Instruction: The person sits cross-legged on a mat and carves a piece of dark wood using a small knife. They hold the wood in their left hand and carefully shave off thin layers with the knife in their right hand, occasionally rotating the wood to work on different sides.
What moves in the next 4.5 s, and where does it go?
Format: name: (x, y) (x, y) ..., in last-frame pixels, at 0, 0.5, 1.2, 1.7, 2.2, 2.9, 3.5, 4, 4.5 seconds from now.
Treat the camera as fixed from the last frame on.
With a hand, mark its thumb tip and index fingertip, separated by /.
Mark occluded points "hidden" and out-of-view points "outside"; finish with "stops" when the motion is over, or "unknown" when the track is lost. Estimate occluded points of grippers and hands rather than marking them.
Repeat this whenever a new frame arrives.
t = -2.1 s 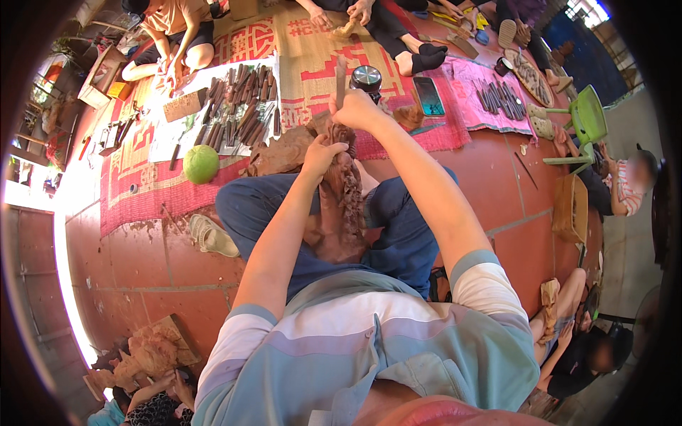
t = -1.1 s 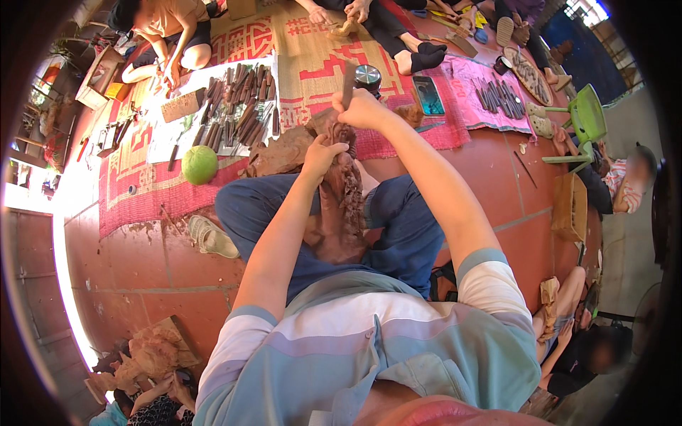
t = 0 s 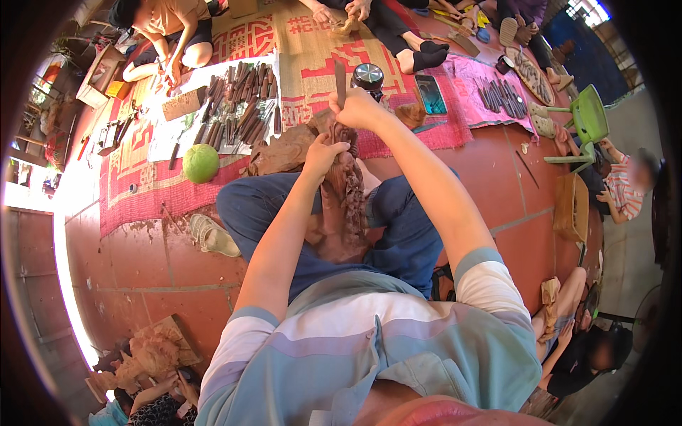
flat metal carving knife: (341, 87) (393, 107) (347, 95) (326, 110) (339, 101) (403, 108) (385, 111) (387, 138) (385, 135)
left hand: (347, 144)/(336, 134) (346, 145)/(331, 134) (332, 147)/(328, 140) (331, 145)/(329, 138) (334, 145)/(330, 137) (346, 146)/(330, 135) stops
right hand: (336, 116)/(337, 114) (355, 112)/(364, 109) (326, 122)/(328, 117) (319, 125)/(320, 120) (326, 121)/(328, 116) (365, 108)/(369, 104) (348, 120)/(352, 119) (352, 129)/(356, 128) (354, 126)/(358, 126)

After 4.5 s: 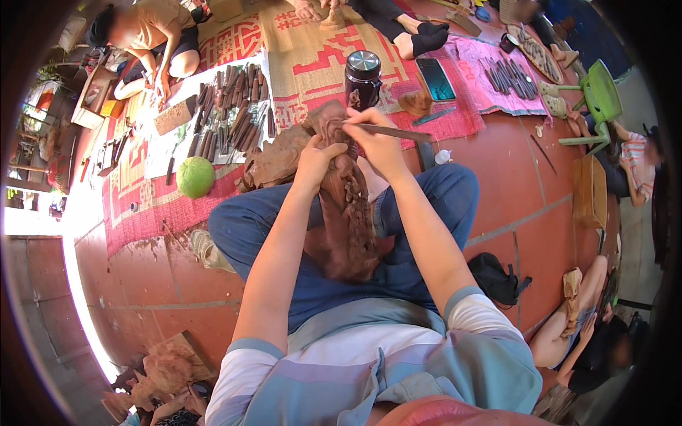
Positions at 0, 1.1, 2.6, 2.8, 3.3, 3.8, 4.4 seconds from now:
flat metal carving knife: (388, 131) (391, 129) (391, 124) (410, 118) (364, 85) (344, 91) (338, 84)
right hand: (351, 124)/(356, 123) (356, 121)/(362, 120) (352, 118)/(359, 115) (370, 111)/(375, 111) (338, 115)/(341, 111) (335, 119)/(335, 113) (332, 118)/(333, 113)

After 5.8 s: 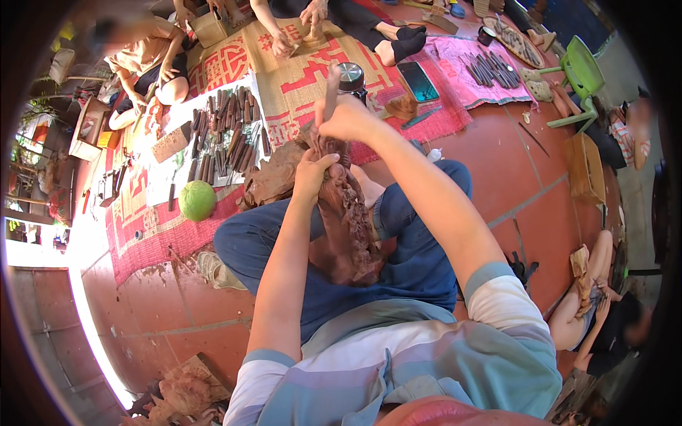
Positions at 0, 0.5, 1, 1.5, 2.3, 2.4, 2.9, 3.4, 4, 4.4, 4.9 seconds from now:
flat metal carving knife: (330, 94) (323, 92) (319, 103) (325, 94) (387, 209) (378, 215) (328, 230) (328, 216) (321, 216) (313, 221) (301, 221)
left hand: (335, 156)/(328, 148) (335, 156)/(329, 149) (336, 155)/(329, 148) (336, 157)/(329, 148) (338, 220)/(338, 211) (330, 219)/(330, 209) (325, 182)/(326, 165) (323, 175)/(324, 159) (320, 176)/(319, 154) (323, 186)/(319, 167) (312, 173)/(307, 157)
right hand: (321, 133)/(321, 128) (319, 130)/(319, 123) (319, 136)/(319, 131) (321, 129)/(323, 122) (348, 216)/(356, 213) (342, 221)/(349, 217) (308, 228)/(326, 225) (310, 211)/(325, 211) (311, 217)/(322, 216) (311, 220)/(315, 217) (305, 221)/(308, 216)

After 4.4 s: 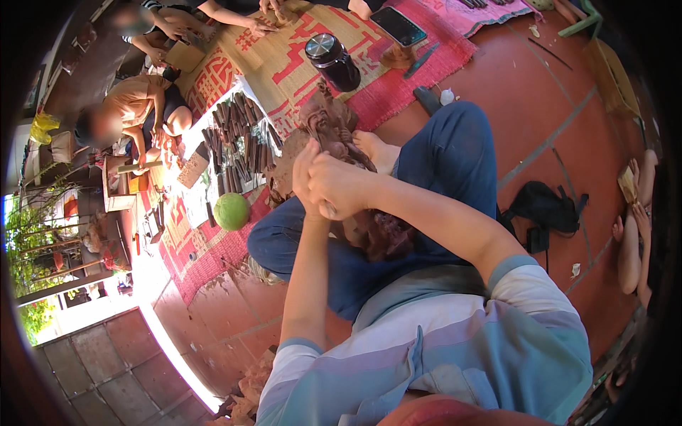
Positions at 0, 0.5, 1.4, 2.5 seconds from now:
flat metal carving knife: (327, 208) (316, 210) (331, 184) (291, 165)
left hand: (330, 168)/(320, 152) (318, 158)/(308, 143) (313, 157)/(310, 144) (285, 184)/(283, 178)
right hand: (325, 207)/(329, 203) (320, 209)/(322, 203) (314, 197)/(319, 187) (438, 38)/(426, 39)

